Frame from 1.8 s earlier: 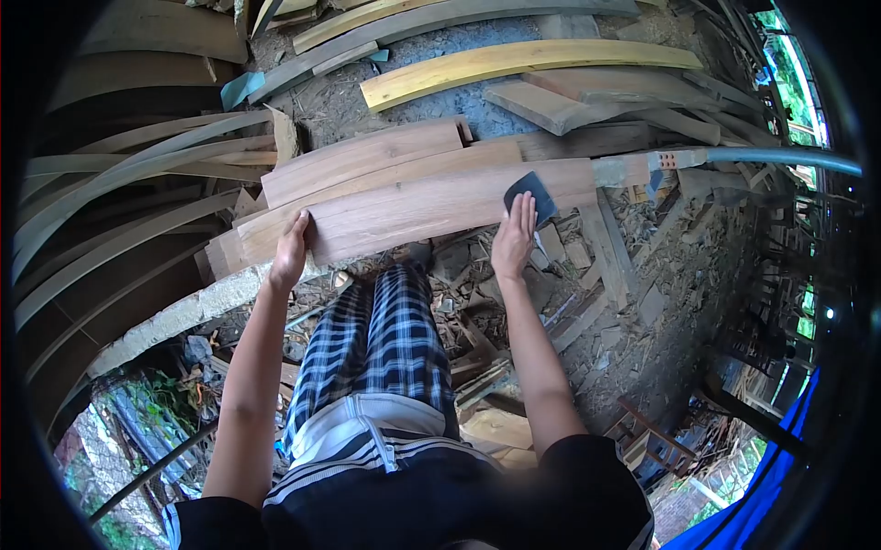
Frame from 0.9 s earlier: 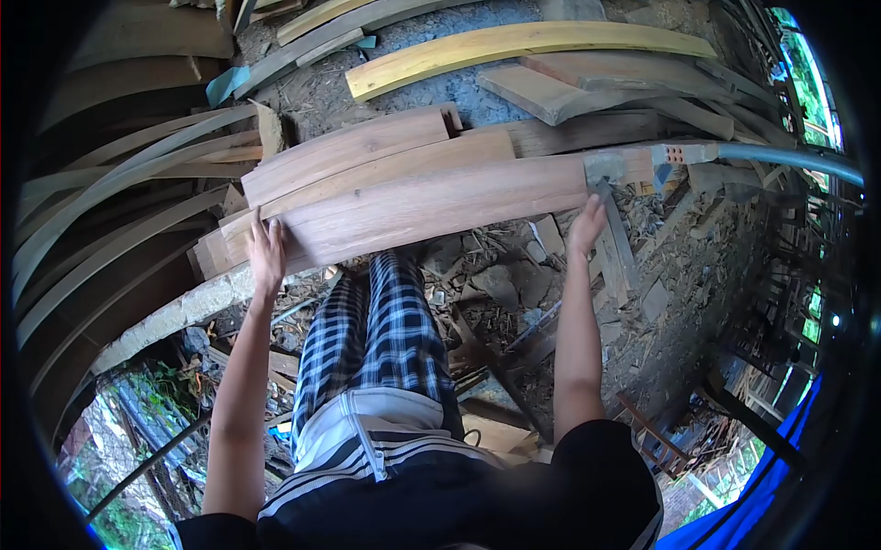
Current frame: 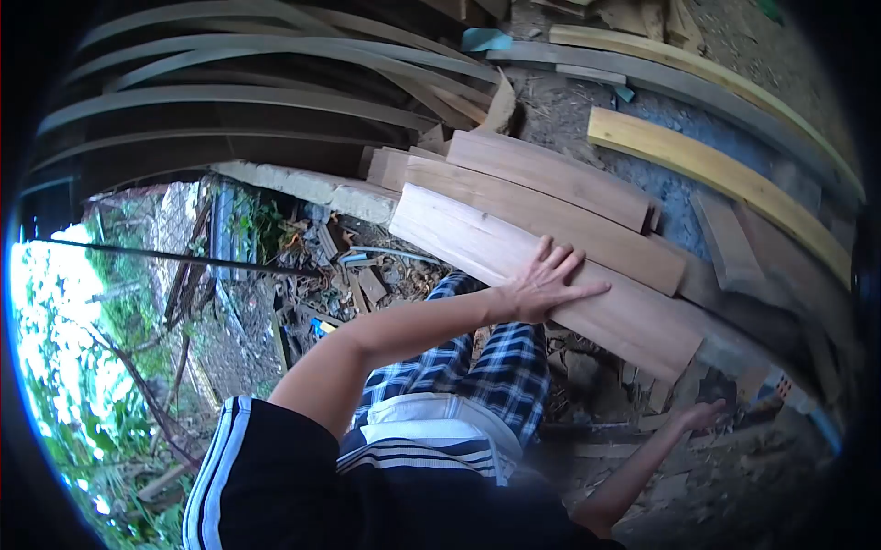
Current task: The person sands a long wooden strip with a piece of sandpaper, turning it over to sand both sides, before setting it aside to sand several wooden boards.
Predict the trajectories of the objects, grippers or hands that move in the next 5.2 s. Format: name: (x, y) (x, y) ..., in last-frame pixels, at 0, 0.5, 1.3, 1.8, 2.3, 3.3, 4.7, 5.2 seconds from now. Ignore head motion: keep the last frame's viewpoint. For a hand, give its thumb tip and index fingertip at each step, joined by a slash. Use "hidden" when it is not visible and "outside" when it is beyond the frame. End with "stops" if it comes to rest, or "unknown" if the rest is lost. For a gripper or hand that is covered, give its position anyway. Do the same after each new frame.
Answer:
dark sandpaper piece: (716, 393) (699, 279) (582, 210) (584, 211) (582, 213) (708, 434) (721, 402) (706, 355)
pale pinkish wooden board: (548, 279) (329, 205) (298, 189) stops
light brown wooden board: (551, 177) (551, 177) (551, 177) (557, 180) (551, 180) (711, 292) (646, 310) (646, 308)
left hand: (553, 307)/(607, 286) (325, 221)/(352, 192) (327, 166)/(337, 137) (478, 158)/(477, 158) (475, 151)/(479, 152) (587, 275)/(592, 231) (543, 268)/(531, 257) (529, 292)/(557, 223)
right hand: (726, 400)/(716, 397) (711, 282)/(706, 282) (564, 226)/(581, 217) (569, 232)/(583, 225) (566, 230)/(580, 222) (703, 432)/(706, 419) (703, 396)/(705, 390) (681, 356)/(698, 347)

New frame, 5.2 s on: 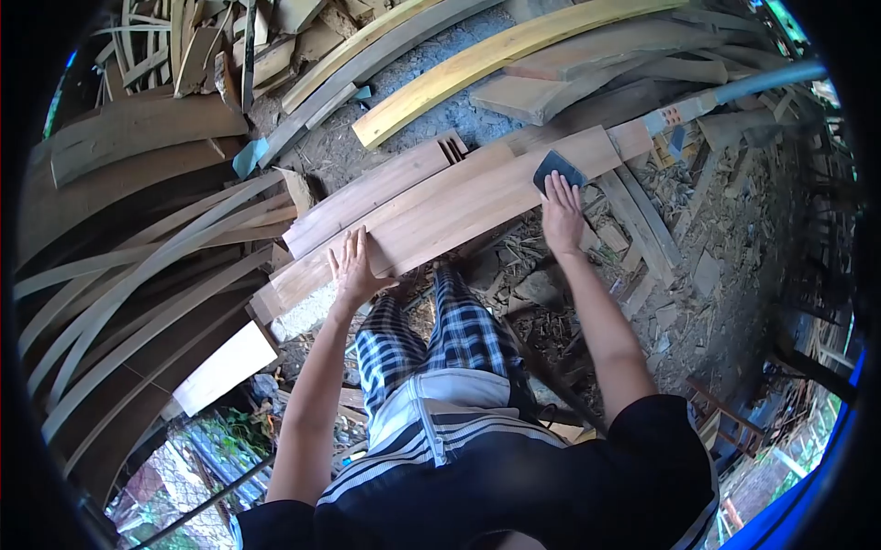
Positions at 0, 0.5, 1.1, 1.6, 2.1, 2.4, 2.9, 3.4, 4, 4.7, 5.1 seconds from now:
dark sandpaper piece: (557, 173) (568, 156) (553, 150) (610, 138) (586, 168) (585, 163) (507, 177) (398, 226) (379, 252) (424, 247) (491, 186)
light brown wooden board: (485, 202) (499, 199) (517, 182) (525, 177) (520, 181) (504, 186) (470, 204) (457, 211) (456, 211) (466, 206) (484, 194)
left hand: (393, 282)/(358, 225) (399, 282)/(369, 218) (423, 269)/(401, 205) (424, 270)/(402, 204) (422, 269)/(402, 205) (421, 268)/(402, 202) (382, 290)/(353, 230) (383, 288)/(350, 238) (385, 291)/(341, 241) (392, 290)/(355, 235) (401, 282)/(378, 221)
right hand: (541, 197)/(546, 176) (544, 173)/(554, 158) (552, 169)/(552, 150) (591, 153)/(597, 141) (576, 190)/(583, 170) (571, 188)/(576, 170) (499, 206)/(501, 183) (404, 248)/(397, 227) (393, 270)/(377, 252) (427, 269)/(425, 248) (482, 211)/(485, 194)

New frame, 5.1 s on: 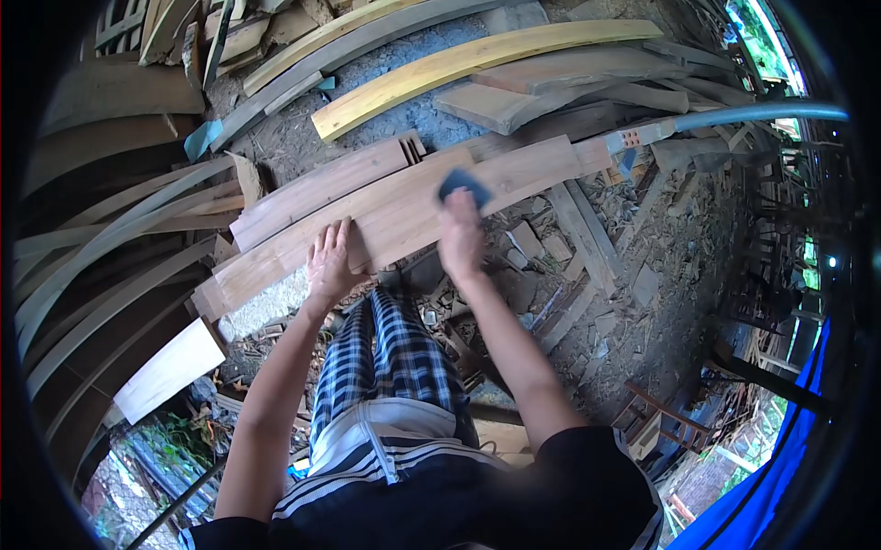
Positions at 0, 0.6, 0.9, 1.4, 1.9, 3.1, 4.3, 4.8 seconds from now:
dark sandpaper piece: (464, 190) (498, 160) (518, 160) (530, 171) (535, 175) (529, 151) (414, 227) (377, 259)
light brown wooden board: (463, 197) (470, 199) (470, 196) (472, 196) (472, 197) (447, 207) stops
left hand: (364, 282)/(345, 216) (364, 281)/(348, 213) (365, 281)/(347, 212) (363, 281)/(348, 214) (364, 282)/(348, 214) (344, 292)/(310, 236) stops
right hand: (453, 213)/(457, 197) (490, 186)/(493, 169) (511, 178)/(518, 162) (523, 195)/(532, 174) (526, 198)/(534, 178) (519, 172)/(523, 155) (421, 256)/(411, 235) (393, 276)/(380, 260)

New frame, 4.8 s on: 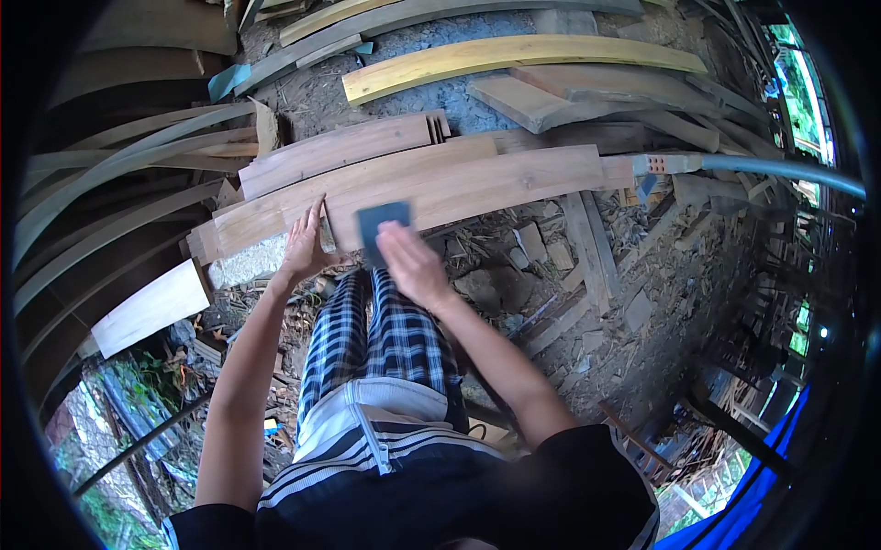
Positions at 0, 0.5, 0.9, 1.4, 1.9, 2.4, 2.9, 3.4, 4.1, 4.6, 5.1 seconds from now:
dark sandpaper piece: (385, 230) (494, 188) (539, 180) (574, 170) (595, 158) (600, 159) (586, 171) (605, 165) (449, 182) (382, 215) (497, 180)
light brown wooden board: (465, 191) (482, 184) (491, 185) (488, 185) (489, 184) (490, 184) (491, 184) (487, 184) (465, 189) stops
left hand: (346, 262)/(321, 194) (401, 243)/(389, 170) stops
right hand: (398, 251)/(389, 232) (488, 218)/(494, 195) (531, 202)/(540, 185) (559, 188)/(569, 176) (574, 170)/(583, 160) (574, 170)/(586, 158) (566, 188)/(577, 176) (586, 167)/(593, 165) (453, 211)/(452, 184) (397, 236)/(386, 217) (490, 211)/(494, 190)

